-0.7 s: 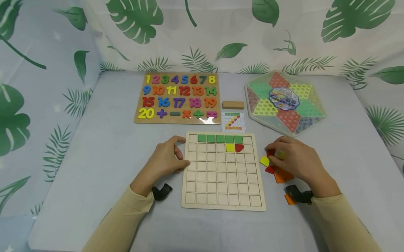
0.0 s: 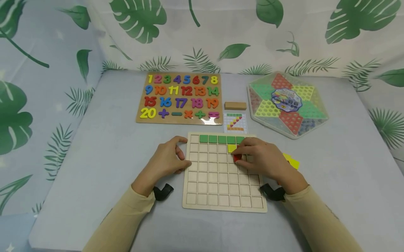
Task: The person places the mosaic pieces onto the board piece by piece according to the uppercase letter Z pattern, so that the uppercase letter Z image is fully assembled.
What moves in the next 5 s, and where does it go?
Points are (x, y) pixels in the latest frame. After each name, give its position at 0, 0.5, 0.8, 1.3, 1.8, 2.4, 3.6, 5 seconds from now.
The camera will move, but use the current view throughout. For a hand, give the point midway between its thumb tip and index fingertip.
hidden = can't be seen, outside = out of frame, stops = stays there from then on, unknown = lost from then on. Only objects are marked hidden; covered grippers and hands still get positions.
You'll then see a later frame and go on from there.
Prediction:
yellow square tile: (295, 165) (295, 165) (295, 165) (295, 165) (295, 165) (294, 164) (243, 153) (223, 157)
right hand: (242, 159) (237, 159) (237, 159) (261, 157) (292, 163) (300, 166) (251, 155) (234, 159)

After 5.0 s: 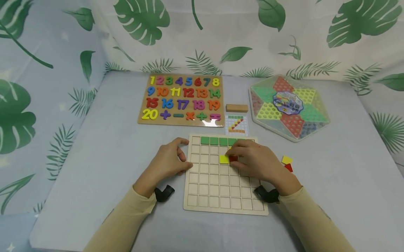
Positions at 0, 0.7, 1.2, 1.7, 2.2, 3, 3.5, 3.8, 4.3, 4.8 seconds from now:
red quarter-circle tile: (288, 167) (288, 167) (288, 167) (287, 170) (284, 167) (284, 170) (272, 168) (252, 167) (229, 170) (224, 169)
right hand: (235, 161) (270, 165) (293, 169) (293, 172) (289, 170) (289, 173) (277, 170) (256, 169) (234, 171) (229, 170)

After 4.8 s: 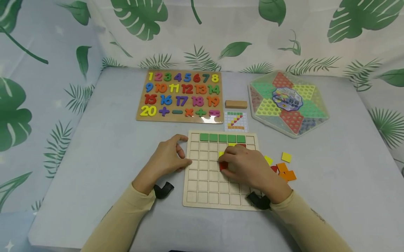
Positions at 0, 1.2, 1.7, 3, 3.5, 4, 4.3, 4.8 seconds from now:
yellow square tile: (287, 157) (287, 157) (287, 157) (236, 158) (215, 164) stops
right hand: (228, 167) (279, 158) (292, 160) (242, 159) (220, 166) (219, 167) (229, 165) (262, 172)

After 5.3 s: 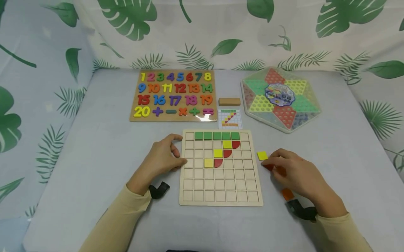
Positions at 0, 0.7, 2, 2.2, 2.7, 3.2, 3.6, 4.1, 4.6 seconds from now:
red quarter-circle tile: (268, 167) (265, 164) (257, 164) (247, 166) (219, 171) (209, 173) stops
right hand: (273, 168) (270, 165) (262, 166) (252, 167) (224, 172) (214, 174) (213, 174) (220, 170) (255, 157)

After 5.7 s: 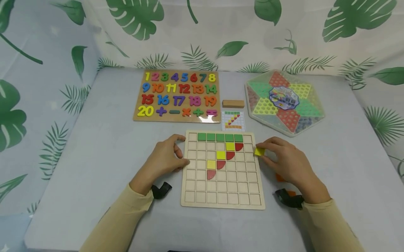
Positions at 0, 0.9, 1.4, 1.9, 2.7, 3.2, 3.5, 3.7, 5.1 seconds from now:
yellow square tile: (259, 152) (202, 174) stops
orange square tile: (285, 177) (285, 177) (285, 177) (285, 177) (285, 177) (288, 178) (281, 174) (261, 172) (200, 186)
right hand: (264, 153) (209, 175) (207, 176) (230, 171) (285, 181) (293, 180) (285, 176) (265, 175) (206, 188)

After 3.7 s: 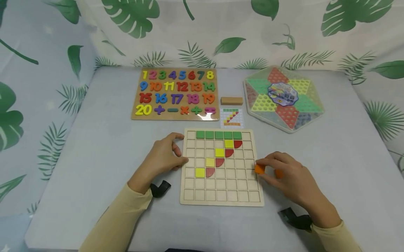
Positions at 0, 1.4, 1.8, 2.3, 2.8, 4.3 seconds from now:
orange square tile: (260, 169) (199, 184) stops
orange square tile: (278, 174) (278, 174) (278, 174) (280, 173) (281, 173) (214, 185)
right hand: (264, 172) (205, 186) (209, 183) (241, 172) (281, 174) (219, 184)

